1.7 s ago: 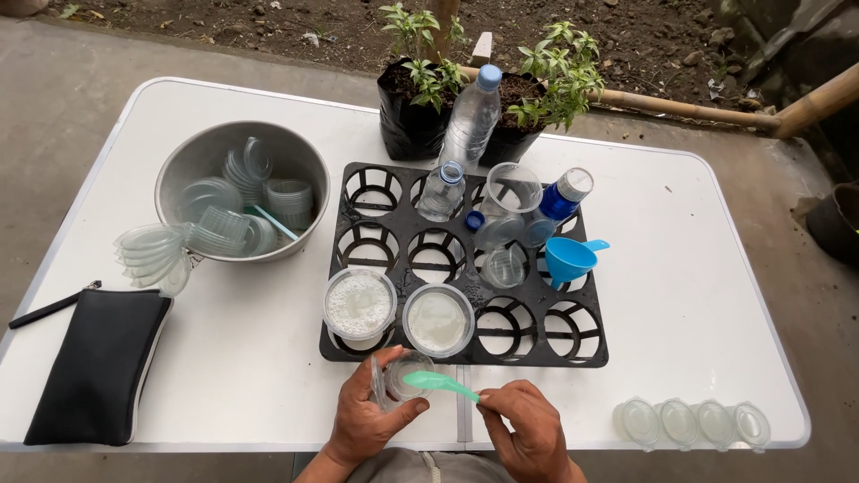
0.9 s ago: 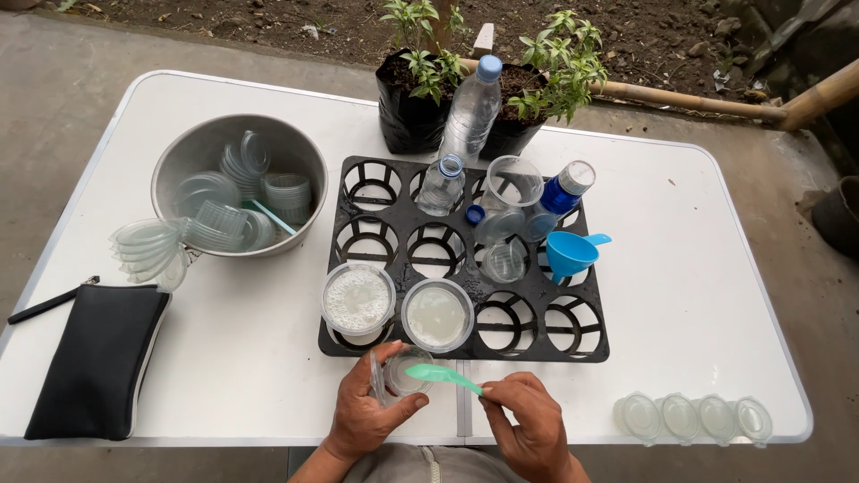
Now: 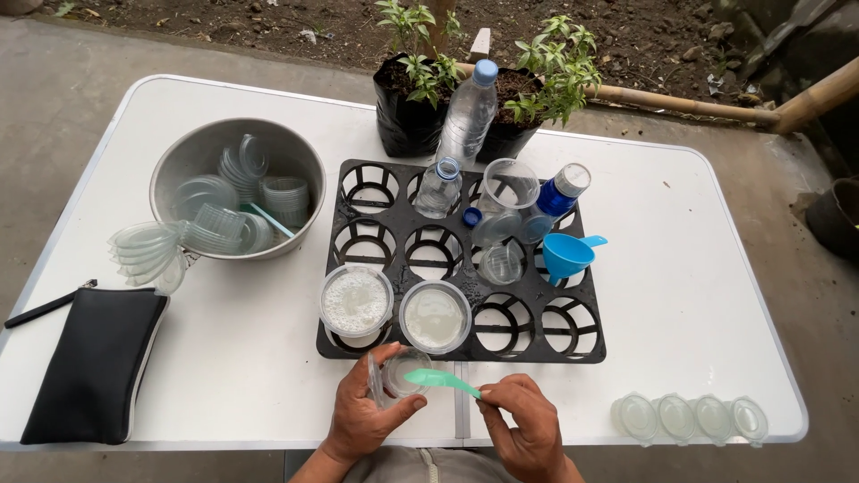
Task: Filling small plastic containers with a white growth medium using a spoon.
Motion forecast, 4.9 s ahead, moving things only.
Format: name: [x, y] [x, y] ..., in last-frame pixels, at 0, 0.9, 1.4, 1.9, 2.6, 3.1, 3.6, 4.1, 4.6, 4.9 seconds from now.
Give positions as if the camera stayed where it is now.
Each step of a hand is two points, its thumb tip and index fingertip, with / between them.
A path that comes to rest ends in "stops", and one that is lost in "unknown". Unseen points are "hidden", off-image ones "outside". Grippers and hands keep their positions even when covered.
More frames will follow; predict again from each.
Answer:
green plastic spoon: [444, 381] [439, 376] [478, 331] [459, 315] [458, 315] [462, 317] [458, 317] [454, 345] [438, 362] [438, 366]
right hand: [482, 402]/[483, 396] [475, 396]/[474, 394] [522, 352]/[517, 345] [495, 323]/[488, 321] [495, 314]/[487, 315] [502, 316]/[493, 319] [497, 318]/[490, 318] [499, 343]/[493, 342] [478, 378]/[476, 376] [476, 385]/[476, 383]

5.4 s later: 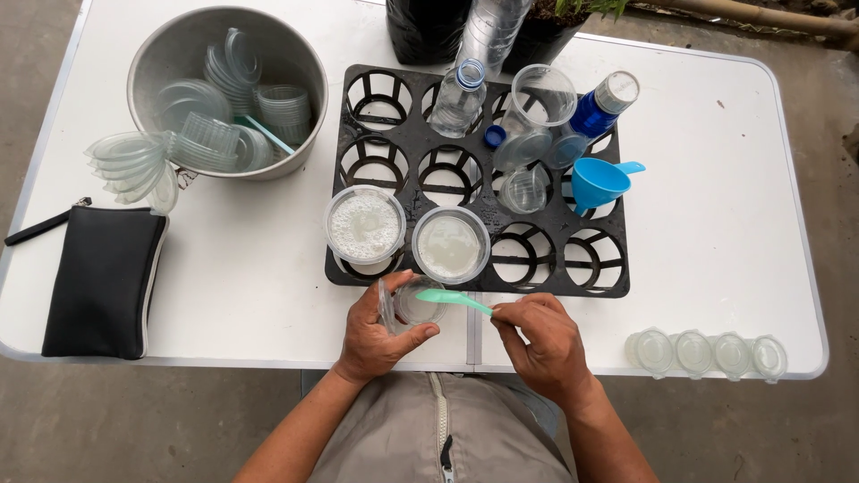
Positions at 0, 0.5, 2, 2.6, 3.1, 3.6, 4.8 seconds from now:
green plastic spoon: [456, 298] [456, 299] [483, 251] [470, 248] [476, 255] [460, 294] [457, 300]
right hand: [494, 319]/[495, 317] [497, 324]/[498, 317] [523, 270]/[522, 267] [509, 256]/[503, 253] [521, 259]/[515, 254] [505, 306]/[498, 300] [496, 322]/[493, 320]

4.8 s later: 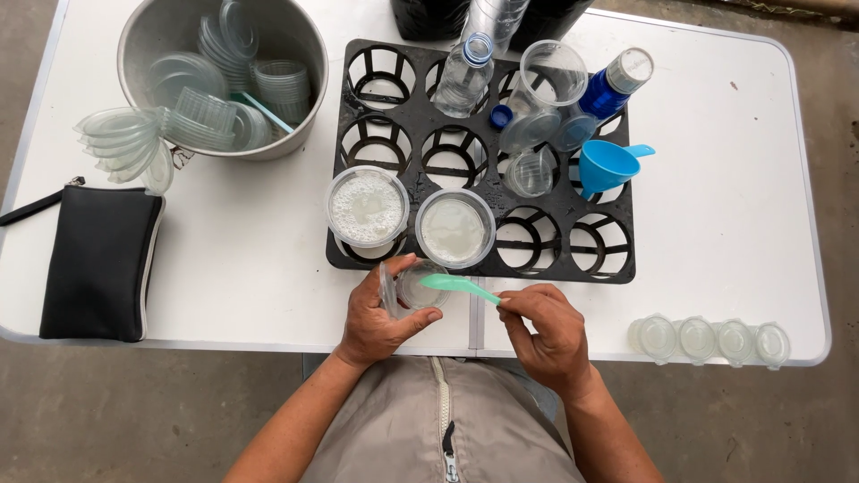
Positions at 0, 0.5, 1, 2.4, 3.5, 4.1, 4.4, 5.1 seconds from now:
green plastic spoon: [462, 284] [465, 285] [459, 285] [475, 232] [474, 273] [457, 282] stops
right hand: [502, 307]/[499, 305] [502, 310]/[504, 303] [499, 303]/[494, 300] [518, 242]/[512, 241] [523, 275]/[518, 272] [497, 304]/[492, 299] stops

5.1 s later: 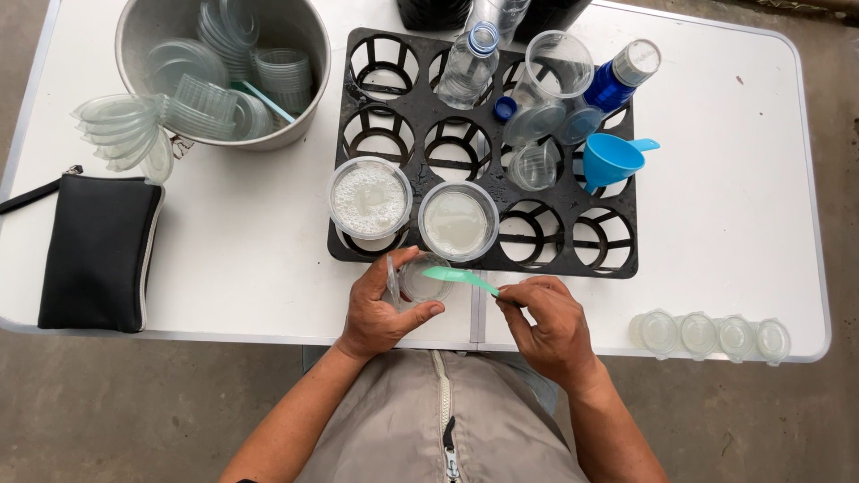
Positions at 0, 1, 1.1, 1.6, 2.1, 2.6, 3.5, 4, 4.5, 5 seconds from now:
green plastic spoon: [464, 278] [469, 280] [466, 278] [467, 276] [488, 230] [476, 224] [478, 263] [464, 276] stops
right hand: [504, 300]/[498, 297] [507, 305]/[508, 300] [504, 300]/[503, 295] [505, 300]/[504, 295] [531, 249]/[529, 247] [517, 235]/[513, 235] [527, 267]/[522, 262] [507, 288]/[503, 283] [501, 301]/[494, 296] [505, 305]/[499, 300]

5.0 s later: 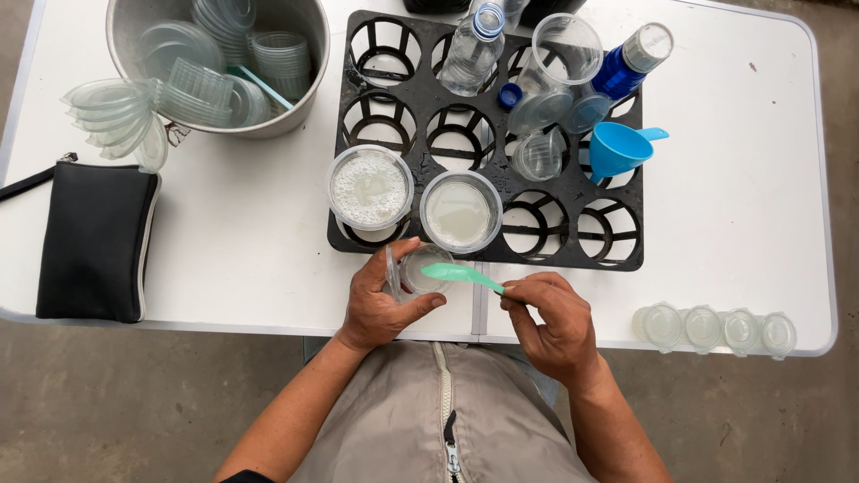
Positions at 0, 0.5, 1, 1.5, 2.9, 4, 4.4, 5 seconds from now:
green plastic spoon: [464, 274] [460, 272] [463, 271] [464, 270] [549, 270] [602, 284] [542, 308] [515, 314]
small clear cup with hinged lid: [423, 270] [423, 271] [421, 270] [422, 270] [399, 211] [485, 285] [498, 306] [490, 305]
left hand: [441, 297]/[413, 241] [442, 298]/[413, 241] [442, 297]/[413, 240] [441, 298]/[413, 240] [420, 253]/[386, 168] [495, 329]/[486, 246] [507, 343]/[499, 272] [502, 332]/[495, 270]
right hand: [508, 298]/[503, 293] [503, 292]/[498, 289] [504, 294]/[504, 289] [504, 293]/[502, 288] [590, 299]/[590, 292] [650, 323]/[661, 313] [580, 325]/[581, 325] [512, 318]/[515, 316]

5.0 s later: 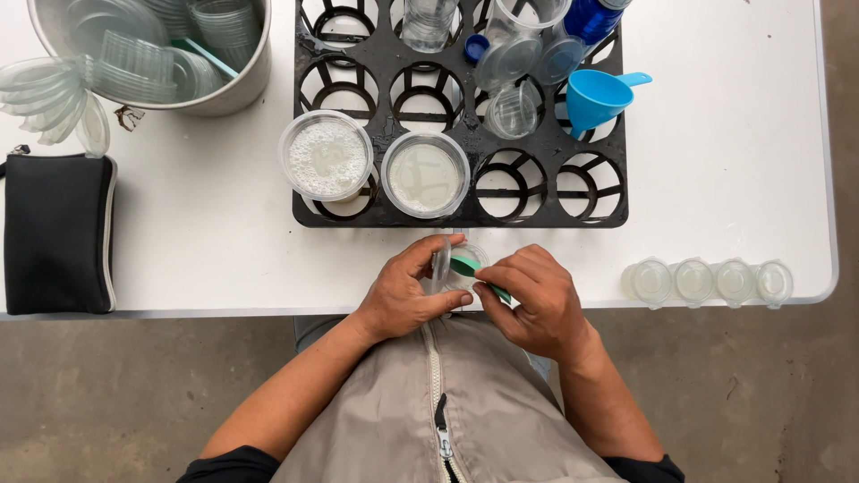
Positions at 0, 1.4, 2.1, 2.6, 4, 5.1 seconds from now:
green plastic spoon: [479, 275] [470, 266] [466, 268] [468, 261] stops
left hand: [472, 296]/[462, 233] [458, 290]/[448, 233] stops
right hand: [477, 279]/[478, 278] [468, 268]/[462, 263] [462, 271]/[454, 266] [467, 263]/[458, 258] [464, 267]/[456, 262] [473, 267]/[464, 264]

